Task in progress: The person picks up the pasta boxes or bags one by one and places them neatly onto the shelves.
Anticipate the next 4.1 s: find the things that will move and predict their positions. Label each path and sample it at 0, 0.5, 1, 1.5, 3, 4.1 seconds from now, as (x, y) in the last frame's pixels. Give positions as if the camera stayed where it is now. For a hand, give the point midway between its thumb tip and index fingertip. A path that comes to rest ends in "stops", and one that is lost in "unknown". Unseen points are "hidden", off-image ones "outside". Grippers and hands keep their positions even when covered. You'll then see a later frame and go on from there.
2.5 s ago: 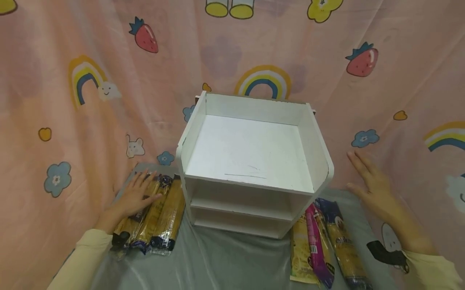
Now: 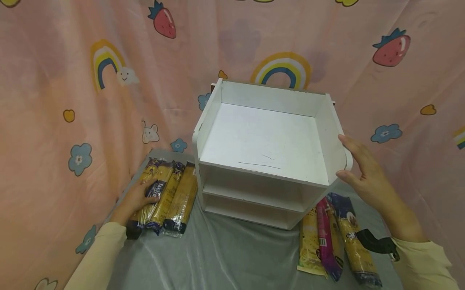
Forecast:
La Sicilia spaghetti bag with a navy label: (153, 193) (153, 192) (152, 193) (151, 193) (162, 143) (175, 100)
left hand: (166, 187) (165, 185) (167, 189) (165, 188) (171, 128) (179, 81)

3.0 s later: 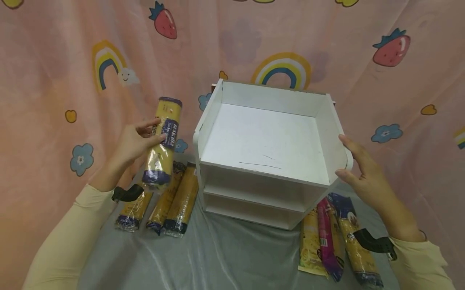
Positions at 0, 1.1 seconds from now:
La Sicilia spaghetti bag with a navy label: (163, 143) (176, 100)
left hand: (172, 128) (180, 82)

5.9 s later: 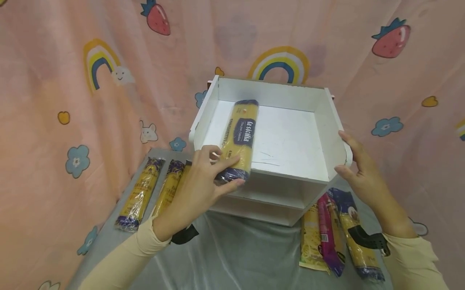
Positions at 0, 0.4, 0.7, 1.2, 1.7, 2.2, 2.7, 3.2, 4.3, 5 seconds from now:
La Sicilia spaghetti bag with a navy label: (239, 141) (236, 142) (230, 142) (220, 135) stops
left hand: (249, 170) (243, 170) (237, 170) (222, 161) (224, 153) (223, 156) (214, 155) (185, 147) (178, 176) (178, 190)

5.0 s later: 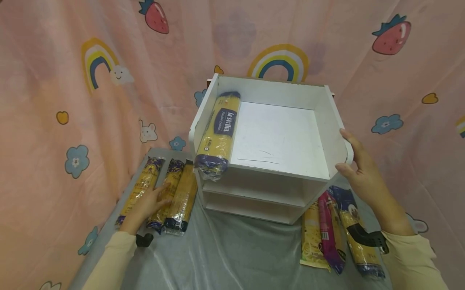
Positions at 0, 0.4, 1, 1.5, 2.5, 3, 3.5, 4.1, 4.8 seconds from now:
yellow Moli pasta bag with pointed purple ends: (166, 195) (165, 195) (165, 195) (164, 194) (165, 182) (167, 162) (166, 140) (170, 117) (193, 98)
left hand: (178, 190) (179, 191) (177, 192) (177, 191) (174, 177) (176, 155) (173, 133) (176, 107) (200, 86)

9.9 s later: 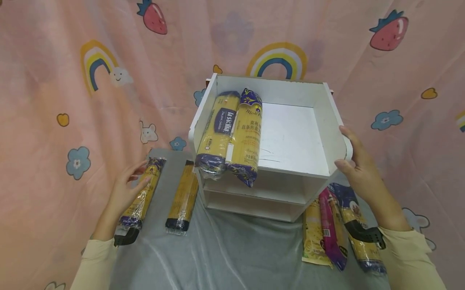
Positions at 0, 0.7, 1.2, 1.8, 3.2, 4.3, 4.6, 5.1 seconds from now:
clear Moli spaghetti bag with purple ends: (143, 193) (143, 193) (144, 193) (145, 192) (151, 158) (159, 107) (174, 99) (216, 86)
left hand: (157, 169) (151, 192) (151, 196) (153, 194) (156, 155) (165, 101) (179, 89) (220, 77)

